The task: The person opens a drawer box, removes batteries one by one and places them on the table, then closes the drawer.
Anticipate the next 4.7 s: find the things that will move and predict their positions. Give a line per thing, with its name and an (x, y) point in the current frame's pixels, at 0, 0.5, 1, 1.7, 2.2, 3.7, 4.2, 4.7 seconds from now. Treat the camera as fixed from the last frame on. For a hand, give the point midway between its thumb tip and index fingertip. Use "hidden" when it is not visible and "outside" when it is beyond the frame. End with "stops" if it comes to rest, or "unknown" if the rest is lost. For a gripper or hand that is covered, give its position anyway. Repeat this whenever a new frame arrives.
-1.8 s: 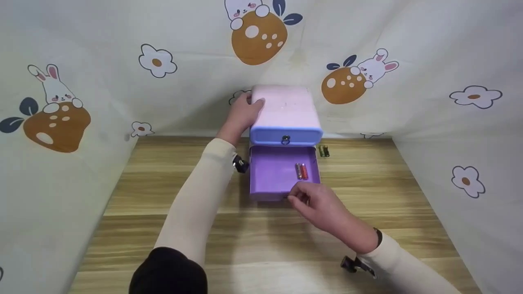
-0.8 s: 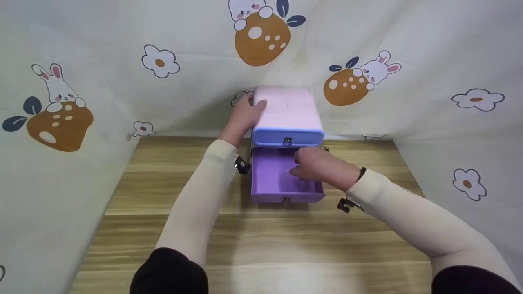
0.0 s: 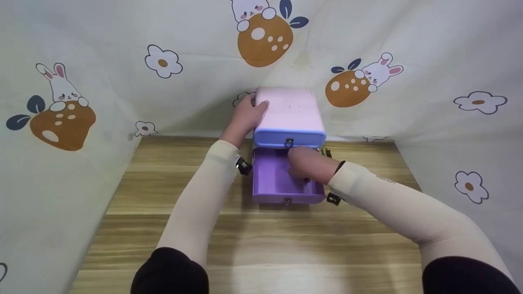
black and gold battery: hidden hidden hidden hidden (299, 162) (333, 143) (341, 137) (345, 131)
right hand: (293, 174) (296, 177) (297, 182) (295, 176) (300, 171) (329, 154) (337, 147) (339, 141)

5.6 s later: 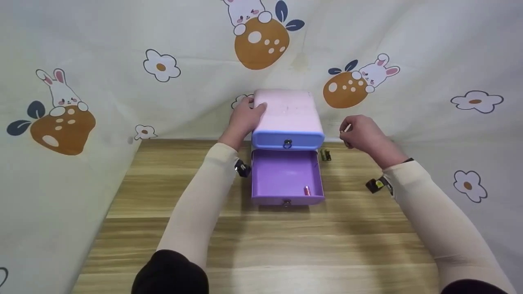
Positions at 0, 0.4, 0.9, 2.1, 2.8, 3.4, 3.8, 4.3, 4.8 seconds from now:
black and gold battery: (346, 129) (344, 132) (342, 135) (337, 143) (335, 146) (334, 148) (333, 149) (331, 151) (330, 152)
right hand: (340, 137) (339, 139) (337, 142) (334, 150) (332, 151) (332, 154) stops

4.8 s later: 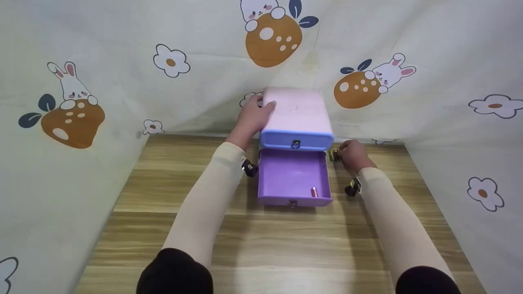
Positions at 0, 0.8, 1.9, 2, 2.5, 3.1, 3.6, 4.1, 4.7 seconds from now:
right hand: (337, 154) (343, 154) (331, 165) (327, 167) (311, 176) (307, 185) (311, 188) stops

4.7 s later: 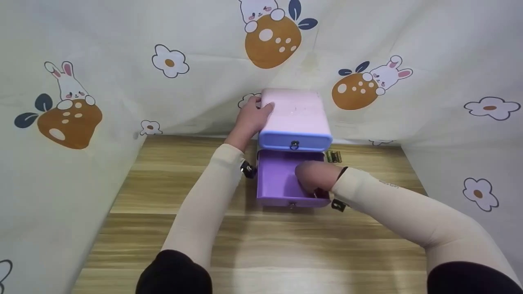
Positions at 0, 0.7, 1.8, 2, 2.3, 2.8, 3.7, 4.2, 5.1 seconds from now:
red battery: hidden hidden hidden (305, 169) (308, 167) (313, 165) (327, 157) (334, 151) (352, 141)
right hand: (312, 187) (312, 189) (307, 183) (306, 179) (306, 177) (309, 174) (324, 166) (332, 162) (346, 152)

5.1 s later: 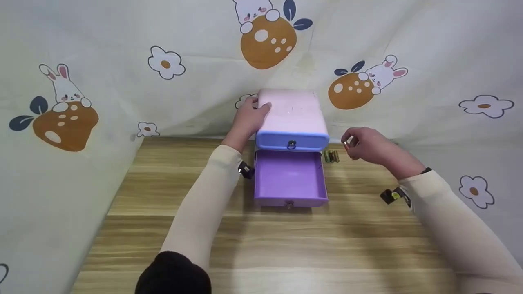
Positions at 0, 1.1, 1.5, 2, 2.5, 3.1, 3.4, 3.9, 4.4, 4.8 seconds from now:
red battery: (349, 140) (353, 138) (353, 138) (354, 139) (352, 140) (350, 142) (349, 143) (347, 145) (345, 149) (343, 151)

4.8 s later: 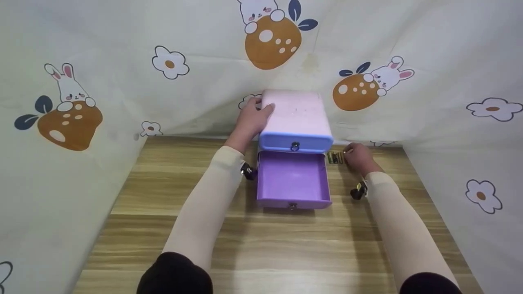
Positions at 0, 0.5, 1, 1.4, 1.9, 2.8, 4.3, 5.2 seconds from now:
right hand: (342, 157) (340, 157) (342, 155) (347, 154) (343, 154) (327, 172) (290, 220) (292, 219)

